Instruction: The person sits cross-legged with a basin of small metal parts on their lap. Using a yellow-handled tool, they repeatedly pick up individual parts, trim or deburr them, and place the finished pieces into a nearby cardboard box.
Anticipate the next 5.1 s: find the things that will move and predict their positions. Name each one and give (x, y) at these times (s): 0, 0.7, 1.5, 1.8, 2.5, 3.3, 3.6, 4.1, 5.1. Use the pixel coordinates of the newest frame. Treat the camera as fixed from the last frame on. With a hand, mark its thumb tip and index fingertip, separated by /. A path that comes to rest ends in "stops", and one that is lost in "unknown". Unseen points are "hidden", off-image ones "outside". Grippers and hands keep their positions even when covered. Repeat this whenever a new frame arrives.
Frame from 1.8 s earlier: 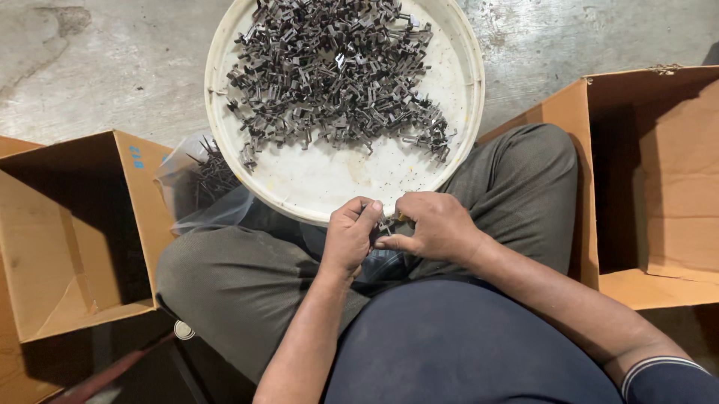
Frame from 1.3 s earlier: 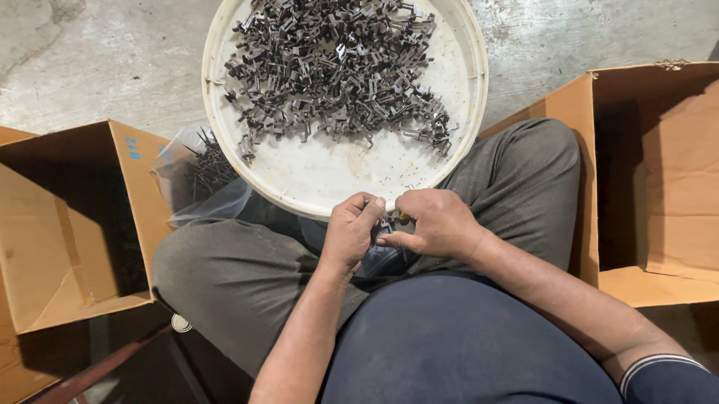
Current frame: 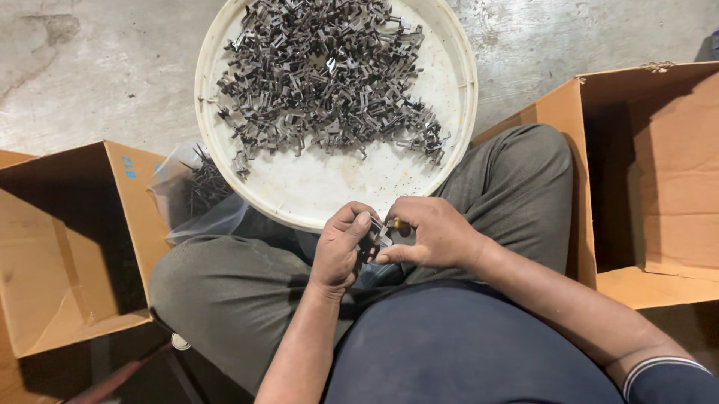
yellow-handled utility knife: (399, 224) (398, 232) (403, 213) (418, 211) (425, 210) (425, 209) (425, 209) (396, 221) hidden
handful of small dark metal parts: (375, 238) (377, 238) (378, 226) (379, 224) (378, 223) (378, 222) (377, 223) (372, 229) hidden
left hand: (364, 214)/(372, 219) (370, 218)/(376, 222) (372, 212)/(381, 222) (370, 210)/(380, 220) (371, 208)/(381, 220) (370, 209)/(381, 219) (369, 211)/(379, 222) (356, 208)/(363, 207) unknown
right hand: (383, 263)/(398, 225) (381, 266)/(402, 232) (379, 231)/(409, 216) (377, 232)/(408, 217) (377, 229)/(408, 218) (375, 227)/(406, 219) (375, 232)/(405, 220) (374, 234)/(376, 213) unknown

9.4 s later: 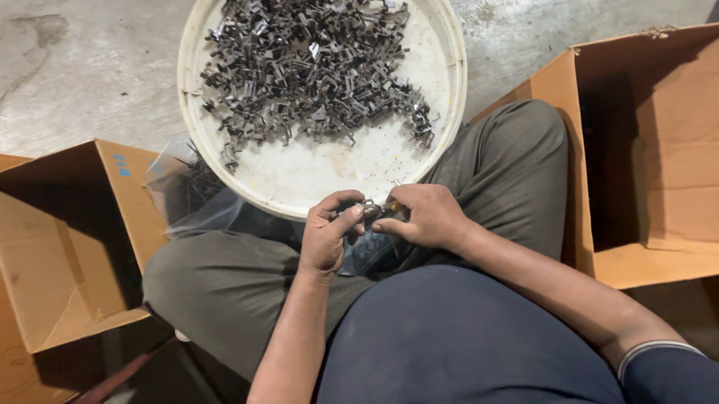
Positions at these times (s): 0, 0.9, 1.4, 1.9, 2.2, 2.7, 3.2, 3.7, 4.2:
yellow-handled utility knife: (395, 206) (402, 204) (415, 202) stops
left hand: (359, 209)/(361, 197) (365, 210)/(367, 203) (370, 212)/(373, 212) stops

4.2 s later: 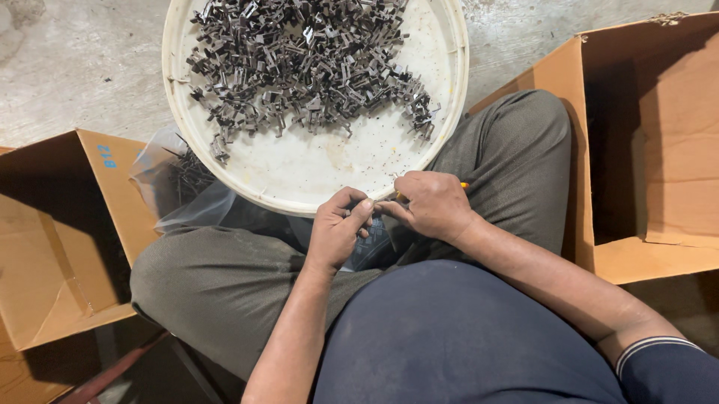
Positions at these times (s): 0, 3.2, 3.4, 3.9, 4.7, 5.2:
yellow-handled utility knife: (420, 192) hidden (407, 227) (405, 233) (404, 234) (406, 219)
handful of small dark metal parts: (372, 213) (412, 251) (384, 239) stops
left hand: (370, 203)/(372, 206) (389, 227)/(400, 239) (376, 220)/(380, 234) (378, 216)/(380, 232) stops
right hand: (380, 207)/(406, 198) (415, 269)/(426, 237) (400, 267)/(420, 236) (387, 266)/(417, 238) (384, 263)/(414, 238) (391, 241)/(395, 237)

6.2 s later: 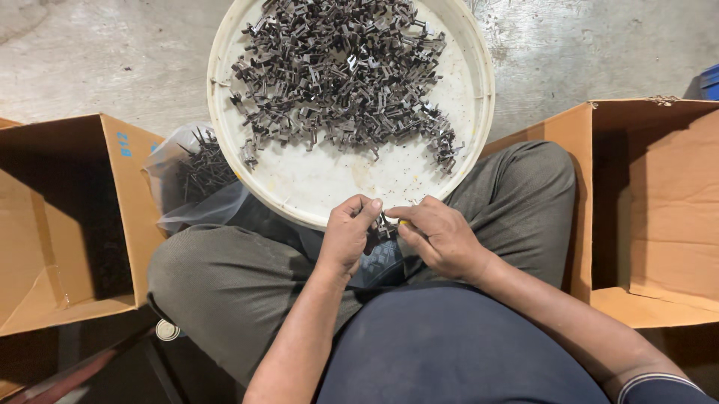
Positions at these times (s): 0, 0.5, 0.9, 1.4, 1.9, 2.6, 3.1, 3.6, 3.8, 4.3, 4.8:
yellow-handled utility knife: (404, 223) (410, 225) (414, 226) (418, 228) (407, 230) (410, 237) (416, 213) stops
handful of small dark metal parts: (380, 228) (388, 229) (390, 231) (387, 235) (388, 236) (388, 232) (389, 217) (392, 220) stops
left hand: (380, 203)/(379, 218) (385, 207)/(381, 220) (380, 208)/(386, 215) (387, 222)/(390, 231) (380, 212)/(384, 222) (381, 208)/(384, 217) (384, 211)/(388, 225) (388, 214)/(392, 227) stops
right hand: (399, 231)/(389, 213) (406, 230)/(402, 222) (425, 217)/(419, 211) (391, 273)/(413, 240) (392, 266)/(414, 233) (391, 259)/(407, 237) (388, 226)/(423, 217) (389, 230)/(422, 222) stops

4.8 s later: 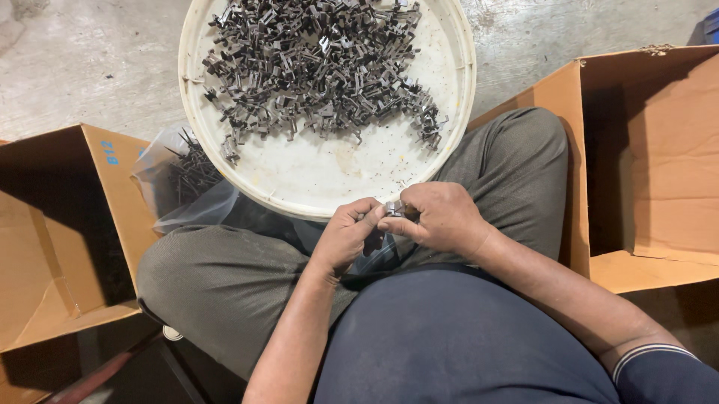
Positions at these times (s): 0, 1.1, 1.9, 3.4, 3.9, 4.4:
yellow-handled utility knife: (408, 209) (403, 199) (469, 133) (422, 205) (423, 185) (427, 192)
handful of small dark metal parts: (388, 214) (371, 213) (325, 214) (374, 211) stops
left hand: (382, 208)/(389, 219) (367, 198)/(372, 201) (316, 204)/(311, 183) (374, 205)/(376, 203) (370, 197)/(375, 201) (373, 198)/(376, 204)
right hand: (383, 225)/(413, 214) (386, 213)/(383, 195) (442, 137)/(456, 132) (378, 221)/(408, 212) (382, 200)/(413, 189) (385, 208)/(412, 197)

